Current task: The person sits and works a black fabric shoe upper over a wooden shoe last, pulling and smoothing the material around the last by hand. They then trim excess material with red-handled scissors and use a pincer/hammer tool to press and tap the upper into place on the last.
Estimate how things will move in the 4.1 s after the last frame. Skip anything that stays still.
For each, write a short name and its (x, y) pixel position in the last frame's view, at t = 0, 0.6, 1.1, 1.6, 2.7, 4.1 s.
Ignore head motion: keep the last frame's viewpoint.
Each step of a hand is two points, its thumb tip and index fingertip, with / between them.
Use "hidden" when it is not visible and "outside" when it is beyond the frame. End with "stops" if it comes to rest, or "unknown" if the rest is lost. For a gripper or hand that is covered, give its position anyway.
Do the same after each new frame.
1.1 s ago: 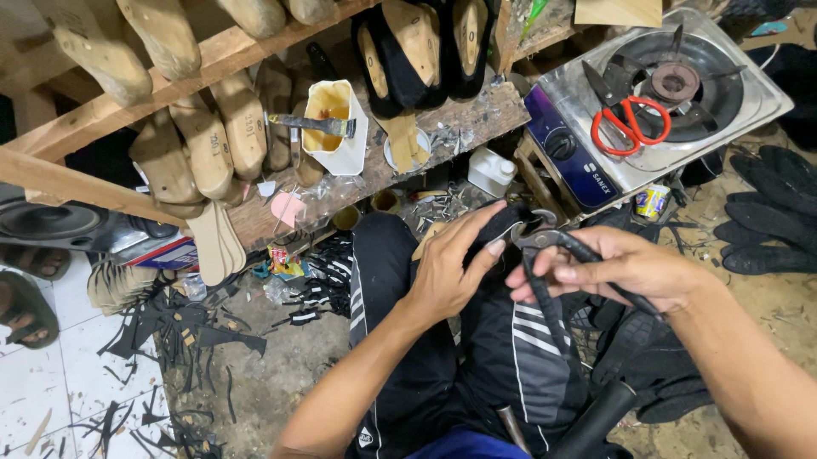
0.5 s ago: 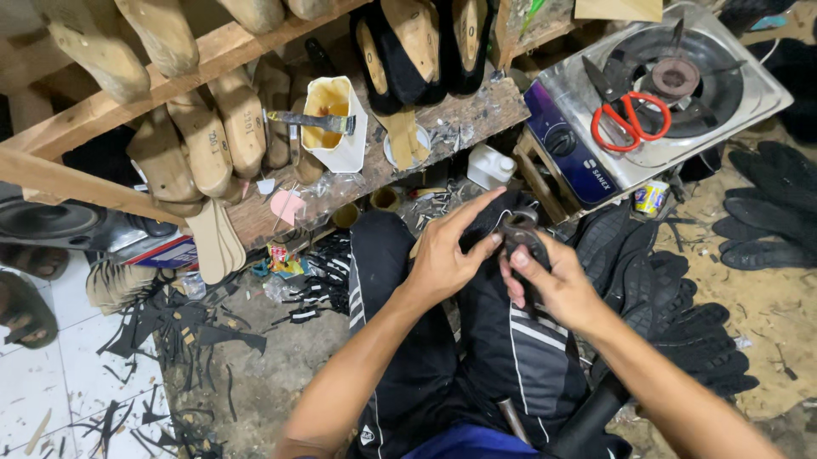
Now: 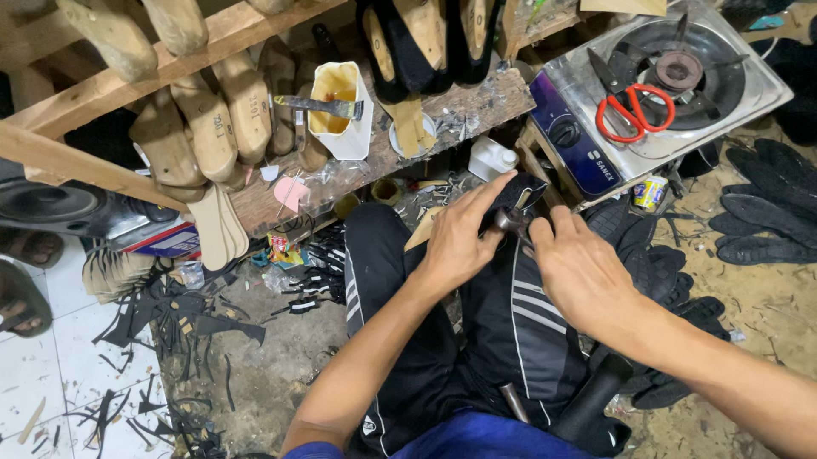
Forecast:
wooden shoe last with black upper: (500, 208) (495, 203) (493, 202) (496, 207) (490, 218) (466, 260)
metal lasting pincers: (523, 227) (523, 221) (522, 216) (525, 218) (529, 224) (467, 380)
black-handled hammer: (587, 403) (587, 403) (587, 403) (587, 403) (587, 403) (580, 354)
left hand: (499, 227)/(511, 171) (492, 203)/(498, 171) (493, 201)/(498, 171) (499, 196)/(505, 172) (503, 193)/(514, 178) (480, 234)/(486, 208)
right hand: (546, 260)/(547, 241) (550, 243)/(547, 221) (550, 235)/(548, 219) (536, 238)/(548, 225) (527, 240)/(533, 229) (617, 361)/(593, 326)

